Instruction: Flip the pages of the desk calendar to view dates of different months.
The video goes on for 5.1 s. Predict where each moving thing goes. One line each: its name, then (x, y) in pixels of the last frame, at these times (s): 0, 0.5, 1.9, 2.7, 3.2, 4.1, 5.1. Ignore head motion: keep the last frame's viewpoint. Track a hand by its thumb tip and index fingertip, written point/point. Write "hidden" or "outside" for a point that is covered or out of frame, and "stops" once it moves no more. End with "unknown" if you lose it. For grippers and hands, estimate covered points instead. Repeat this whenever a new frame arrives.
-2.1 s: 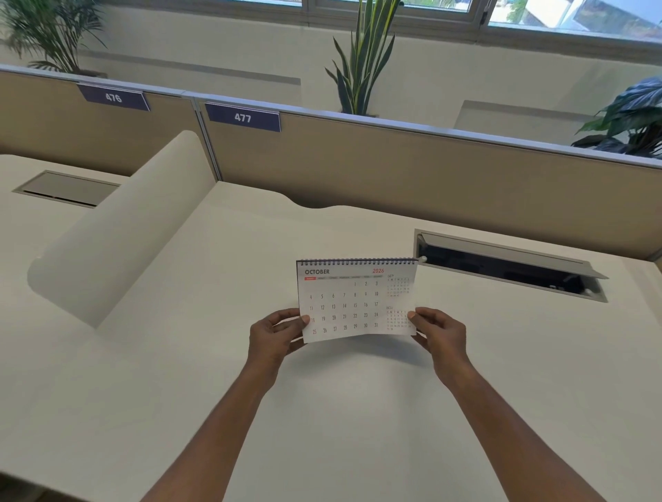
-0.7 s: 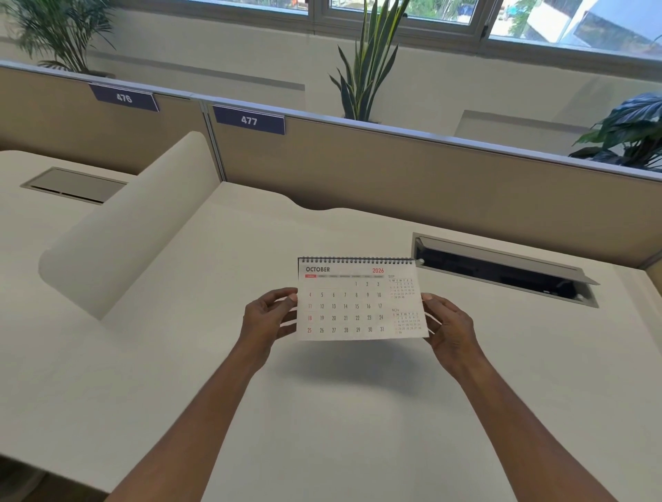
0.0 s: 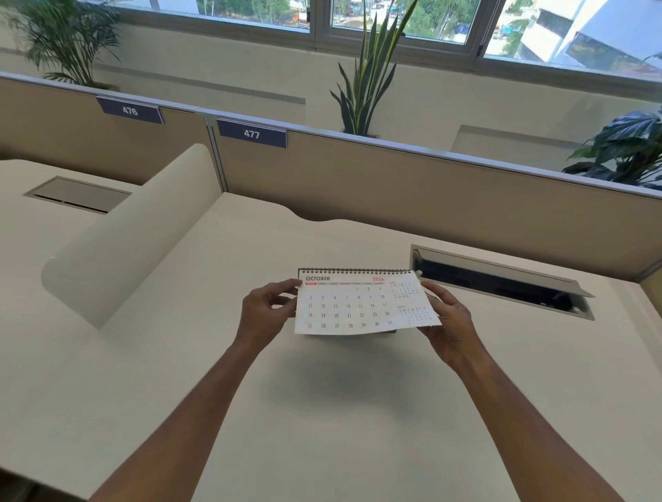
left hand: (296, 299)/(299, 285) (297, 280)/(301, 269) (303, 261)/(300, 266) (301, 264)/(304, 276) (297, 262)/(301, 278) (298, 318)/(298, 311) (310, 323)/(299, 326)
right hand: (418, 293)/(416, 283) (415, 281)/(415, 272) (409, 264)/(406, 265) (411, 265)/(402, 274) (411, 265)/(403, 275) (399, 322)/(402, 319) (399, 324)/(403, 323)

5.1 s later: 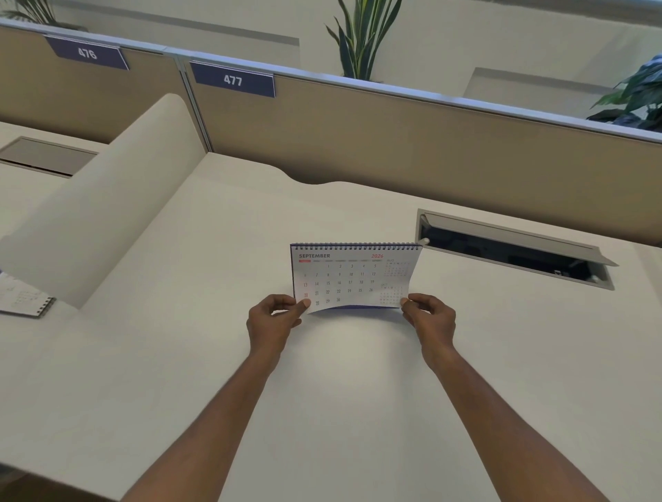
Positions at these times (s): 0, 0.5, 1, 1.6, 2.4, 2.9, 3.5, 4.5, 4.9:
spiral-bound desk calendar: (353, 277) (354, 280) (354, 283) (354, 285) (360, 289) (359, 281) (355, 277) stops
left hand: (306, 302)/(294, 305) (306, 307)/(294, 309) (302, 307)/(294, 309) (301, 310)/(297, 306) (286, 292)/(292, 288) (297, 273)/(292, 256) (296, 250)/(293, 242) (293, 237)/(294, 247) (294, 237)/(296, 248)
right hand: (403, 301)/(409, 300) (405, 303)/(412, 300) (410, 305)/(415, 302) (415, 307)/(417, 302) (429, 291)/(424, 279) (418, 277)/(427, 252) (420, 251)/(421, 243) (418, 238)/(410, 244) (420, 239)/(412, 243)

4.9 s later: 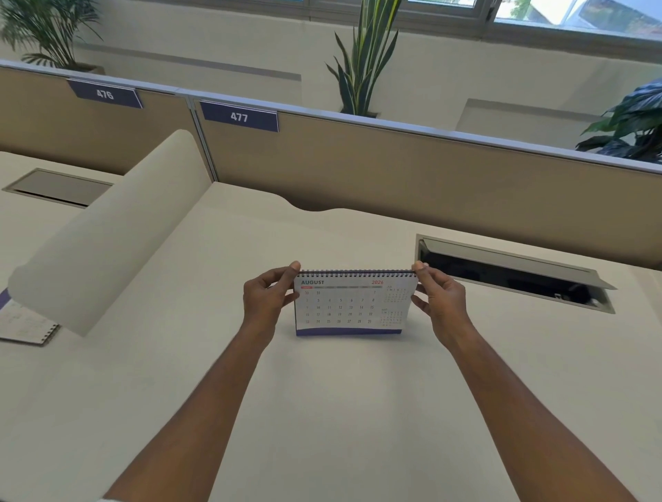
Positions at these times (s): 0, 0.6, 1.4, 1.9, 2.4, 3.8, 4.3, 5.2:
left hand: (296, 265)/(298, 275) (295, 265)/(298, 279) (294, 324)/(295, 317) (304, 330)/(296, 325) (308, 336)/(300, 334) (297, 343)/(295, 338) (300, 344)/(293, 341) (290, 298)/(290, 287)
right hand: (418, 265)/(411, 269) (420, 265)/(408, 277) (407, 326)/(407, 320) (403, 328)/(409, 325) (406, 332)/(412, 330) (417, 336)/(420, 329) (423, 333)/(420, 329) (436, 292)/(434, 278)

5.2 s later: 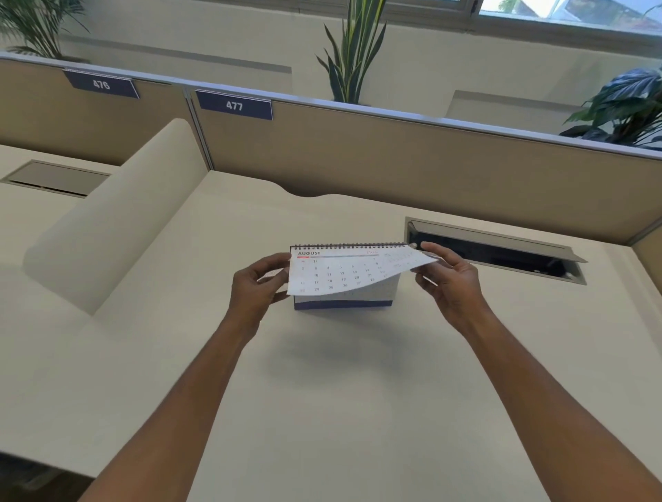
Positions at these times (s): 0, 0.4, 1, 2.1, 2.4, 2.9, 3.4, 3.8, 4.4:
left hand: (289, 268)/(289, 257) (294, 241)/(293, 237) (295, 240)/(292, 242) (293, 240)/(293, 252) (277, 255)/(286, 269) (293, 303)/(293, 298) (303, 303)/(295, 303) (302, 311)/(298, 308) (302, 314)/(296, 313)
right hand: (421, 259)/(419, 247) (413, 242)/(407, 239) (407, 239)/(404, 241) (409, 239)/(401, 252) (413, 259)/(404, 266) (395, 296)/(395, 293) (394, 300)/(397, 296) (396, 297)/(400, 295) (411, 301)/(407, 301)

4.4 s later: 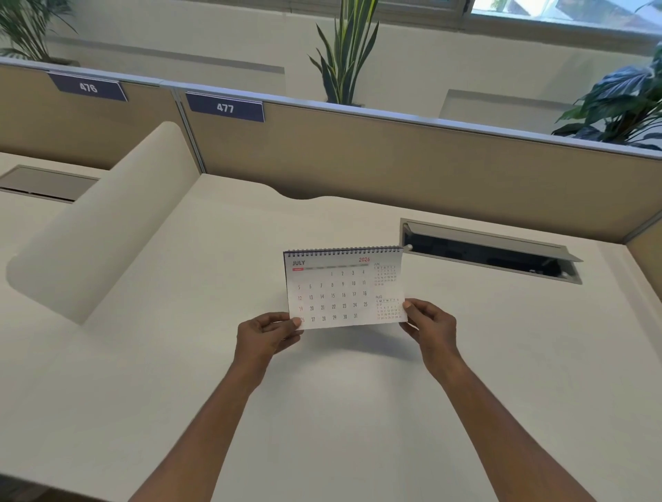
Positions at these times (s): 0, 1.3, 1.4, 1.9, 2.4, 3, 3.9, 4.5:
spiral-bound desk calendar: (344, 288) (342, 275) (342, 273) (342, 272) (341, 279) stops
left hand: (296, 321)/(291, 320) (286, 249)/(285, 247) (286, 249)/(285, 247) (285, 247)/(285, 248) (284, 245)/(285, 250) (284, 245)/(288, 258) (284, 245)/(289, 259) (282, 245)/(291, 262)
right hand: (407, 306)/(403, 305) (408, 249)/(405, 247) (407, 248)/(403, 246) (402, 244)/(398, 244) (403, 244)/(399, 245) (403, 243)/(397, 252) (404, 244)/(393, 255) (405, 245)/(391, 258)

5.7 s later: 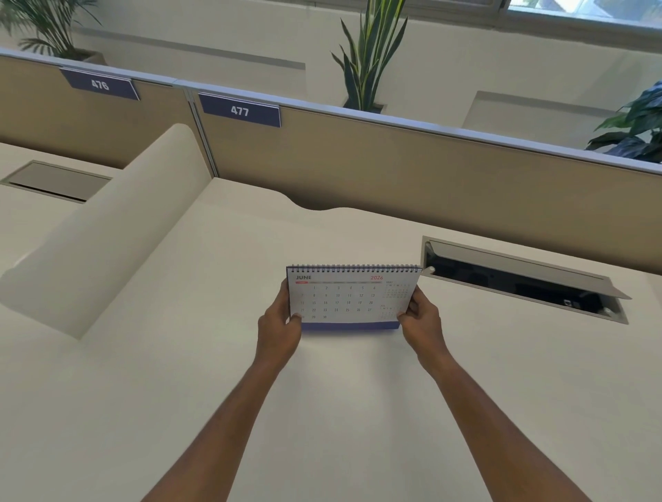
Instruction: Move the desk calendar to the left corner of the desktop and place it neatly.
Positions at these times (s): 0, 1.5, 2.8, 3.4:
spiral-bound desk calendar: (352, 298) (241, 210) stops
left hand: (292, 321)/(292, 274) (194, 240)/(182, 208) (196, 248)/(198, 237) (199, 258)/(198, 250)
right hand: (402, 320)/(401, 283) (286, 219)/(278, 195) (295, 226)/(293, 222) (292, 231)/(290, 225)

